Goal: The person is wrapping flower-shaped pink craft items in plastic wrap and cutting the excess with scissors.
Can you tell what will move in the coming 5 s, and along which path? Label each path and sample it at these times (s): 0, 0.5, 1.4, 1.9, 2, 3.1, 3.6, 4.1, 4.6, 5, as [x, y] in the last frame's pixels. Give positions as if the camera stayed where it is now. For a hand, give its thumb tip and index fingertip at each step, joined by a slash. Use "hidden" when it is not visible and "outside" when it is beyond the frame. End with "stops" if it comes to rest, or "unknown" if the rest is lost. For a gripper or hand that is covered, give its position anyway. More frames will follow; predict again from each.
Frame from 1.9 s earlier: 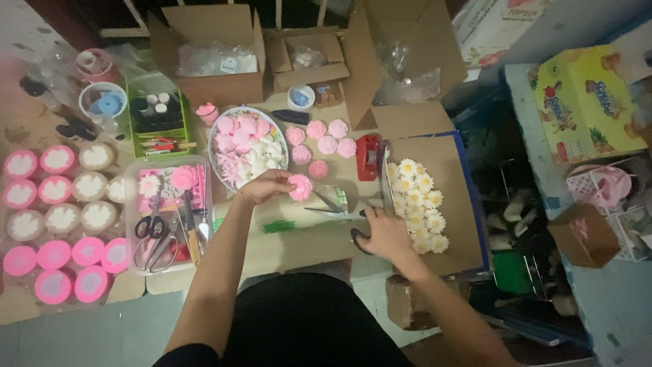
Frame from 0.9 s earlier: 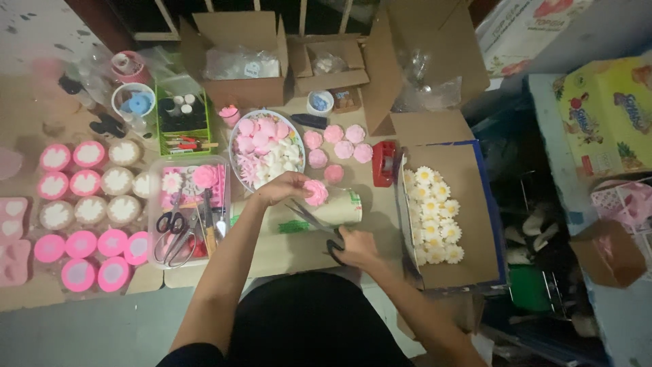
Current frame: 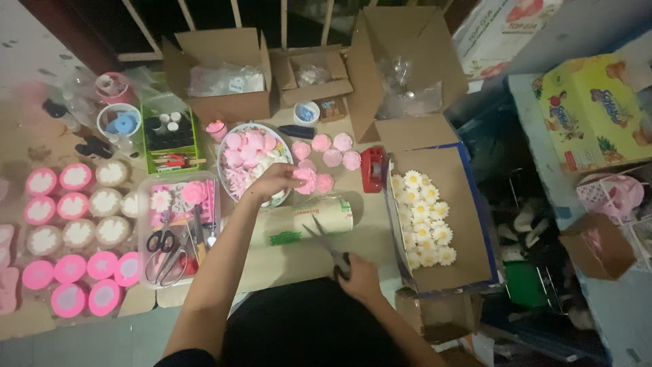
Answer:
large black-handled scissors: [330, 248] [357, 246] [378, 247] stops
bright pink flower craft piece: [305, 180] [316, 168] [336, 171] [337, 180] [342, 183] [347, 212] [339, 190] [338, 188] [343, 182] [342, 177]
left hand: [303, 182]/[305, 178] [305, 165]/[308, 165] [321, 162]/[334, 159] [321, 170]/[333, 165] [328, 175]/[340, 169] [339, 191]/[359, 202] [337, 195]/[338, 176] [344, 209]/[337, 168] [350, 205]/[347, 167] [349, 201]/[349, 161]
right hand: [336, 271]/[346, 258] [357, 266]/[365, 260] [364, 191]/[356, 188] [364, 191]/[369, 192] [361, 186]/[362, 179] [356, 203]/[353, 187] [376, 189]/[377, 181] [364, 185]/[370, 187] [369, 159]/[370, 162] [348, 169]/[342, 153]

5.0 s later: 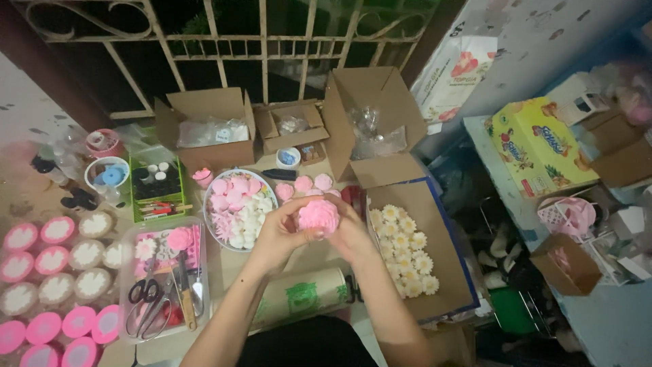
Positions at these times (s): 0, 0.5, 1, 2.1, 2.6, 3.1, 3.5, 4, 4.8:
bright pink flower craft piece: [318, 217] [318, 231] [325, 228] [310, 213] [304, 218] [310, 224] [317, 223] [316, 230] [313, 263]
left hand: [324, 238]/[322, 202] [317, 248]/[324, 211] [326, 245]/[316, 180] [272, 204]/[291, 190] [264, 201]/[300, 207] [278, 200]/[303, 214] [303, 197]/[305, 204] [311, 207]/[321, 205] [309, 256]/[312, 255]
right hand: [324, 209]/[318, 195] [323, 218]/[301, 216] [345, 232]/[340, 222] [319, 224]/[332, 216] [320, 236]/[329, 215] [336, 209]/[339, 210] [318, 204]/[317, 207] [318, 212]/[308, 208] [308, 274]/[307, 244]

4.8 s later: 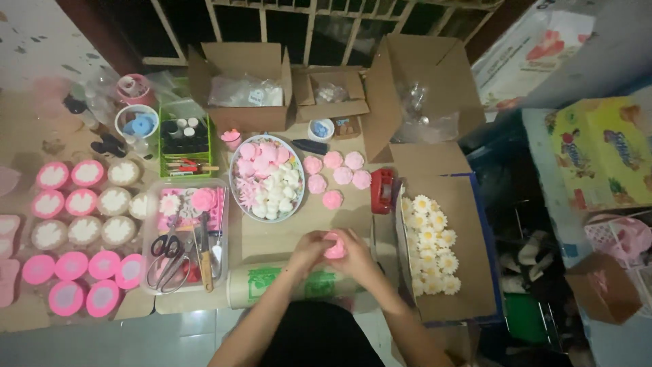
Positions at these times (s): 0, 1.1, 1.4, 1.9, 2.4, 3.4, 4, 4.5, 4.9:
roll of plastic wrap with green print: [294, 282] [294, 282] [294, 282] [294, 282] [294, 282] [294, 255] [294, 251] [285, 252] [291, 250]
bright pink flower craft piece: [334, 247] [297, 228] [303, 224] [302, 223] [318, 178] [317, 169] stops
pale pink flower craft piece: [342, 175] [339, 180] [348, 198] [351, 204] [354, 210] stops
pink flower craft piece: [332, 199] [332, 199] [332, 199] [335, 185] [334, 183] stops
left hand: [330, 239]/[333, 238] [293, 226]/[292, 222] [299, 223]/[298, 220] [297, 221]/[296, 217] [319, 178]/[315, 167] [226, 256]/[222, 257] [236, 247]/[227, 241] [235, 250]/[224, 243] [247, 240]/[235, 230]
right hand: [328, 258]/[331, 229] [331, 189]/[341, 175] [342, 204]/[354, 188] [331, 194]/[338, 174] [330, 187]/[330, 147] [360, 242]/[357, 247] [354, 227]/[348, 232] [335, 230]/[339, 217] [288, 245]/[287, 236]

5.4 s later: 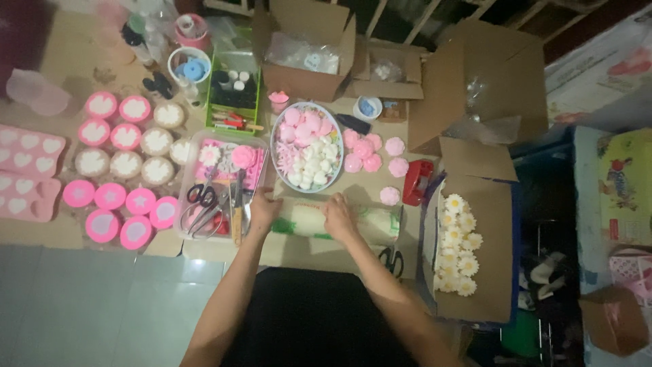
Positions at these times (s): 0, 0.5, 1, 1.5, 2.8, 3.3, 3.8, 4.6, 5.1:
small pink heart craft piece: hidden hidden hidden hidden [314, 129] [314, 119] [335, 145] [369, 188] [342, 136]
left hand: [281, 199]/[269, 189] [279, 211]/[268, 195] [268, 221]/[252, 208] [365, 199]/[362, 195] [374, 203]/[374, 193] [376, 206]/[378, 195] [379, 192]/[380, 187] [377, 173]/[379, 172] [378, 188]/[379, 182]
right hand: [329, 215]/[327, 206] [391, 226]/[390, 212] [378, 198]/[380, 196] [374, 198]/[374, 196] [310, 140]/[312, 133] [310, 126]/[315, 112] [372, 172]/[368, 164] [379, 179]/[371, 176] [343, 130]/[343, 128]

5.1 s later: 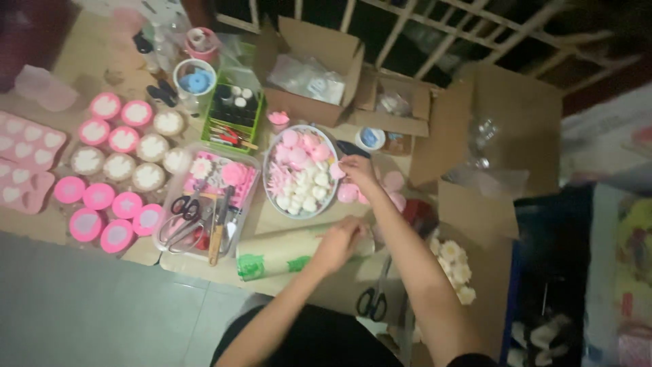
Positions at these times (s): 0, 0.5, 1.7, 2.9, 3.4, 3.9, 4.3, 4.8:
roll of plastic wrap with green print: [303, 252] [301, 240] [310, 256] [330, 271] stops
small pink heart craft piece: [337, 170] [317, 154] hidden hidden hidden hidden hidden hidden
small white craft piece: hidden hidden [368, 192] [357, 233] [357, 232] [361, 238] [363, 235] [364, 230]
left hand: [358, 237]/[360, 231] [361, 232]/[361, 228] [354, 222]/[360, 221] [353, 222]/[373, 223] [355, 229]/[374, 229] [351, 219]/[369, 218] [354, 235]/[364, 230] [367, 237]/[357, 231]
right hand: [339, 165]/[339, 162] [317, 163]/[323, 161] [375, 191]/[369, 188] [368, 233]/[361, 228] [367, 229]/[356, 223] [371, 241]/[360, 233] [362, 245]/[362, 229] [358, 240]/[362, 232]

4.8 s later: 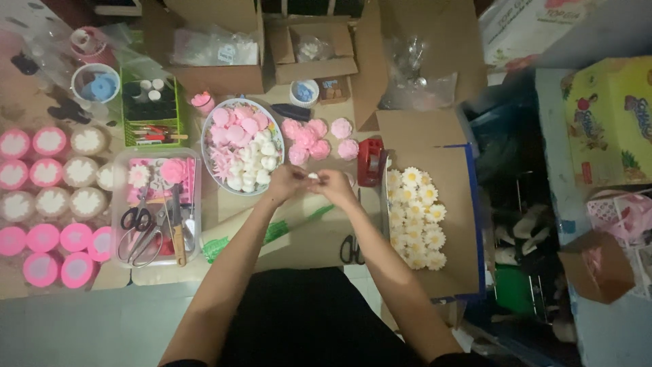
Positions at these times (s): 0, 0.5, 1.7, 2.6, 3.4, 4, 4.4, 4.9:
large black-handled scissors: [352, 236] [355, 230] [356, 220] [362, 243] [359, 262] stops
small white craft piece: [313, 176] [310, 180] [309, 174] [320, 146] [339, 174] [353, 204] [354, 234] [348, 211]
left hand: [315, 182]/[307, 179] [314, 176]/[309, 181] [310, 176]/[308, 175] [313, 142]/[318, 140] [331, 168]/[339, 170] [349, 204]/[351, 188] [353, 221]/[366, 204] [343, 205]/[353, 199]
right hand: [310, 188]/[312, 179] [356, 240]/[357, 238] [365, 238]/[372, 221] [356, 256]/[364, 259] [352, 197]/[355, 193] [369, 196]/[371, 189] [355, 236]/[357, 220] [369, 205]/[367, 191]

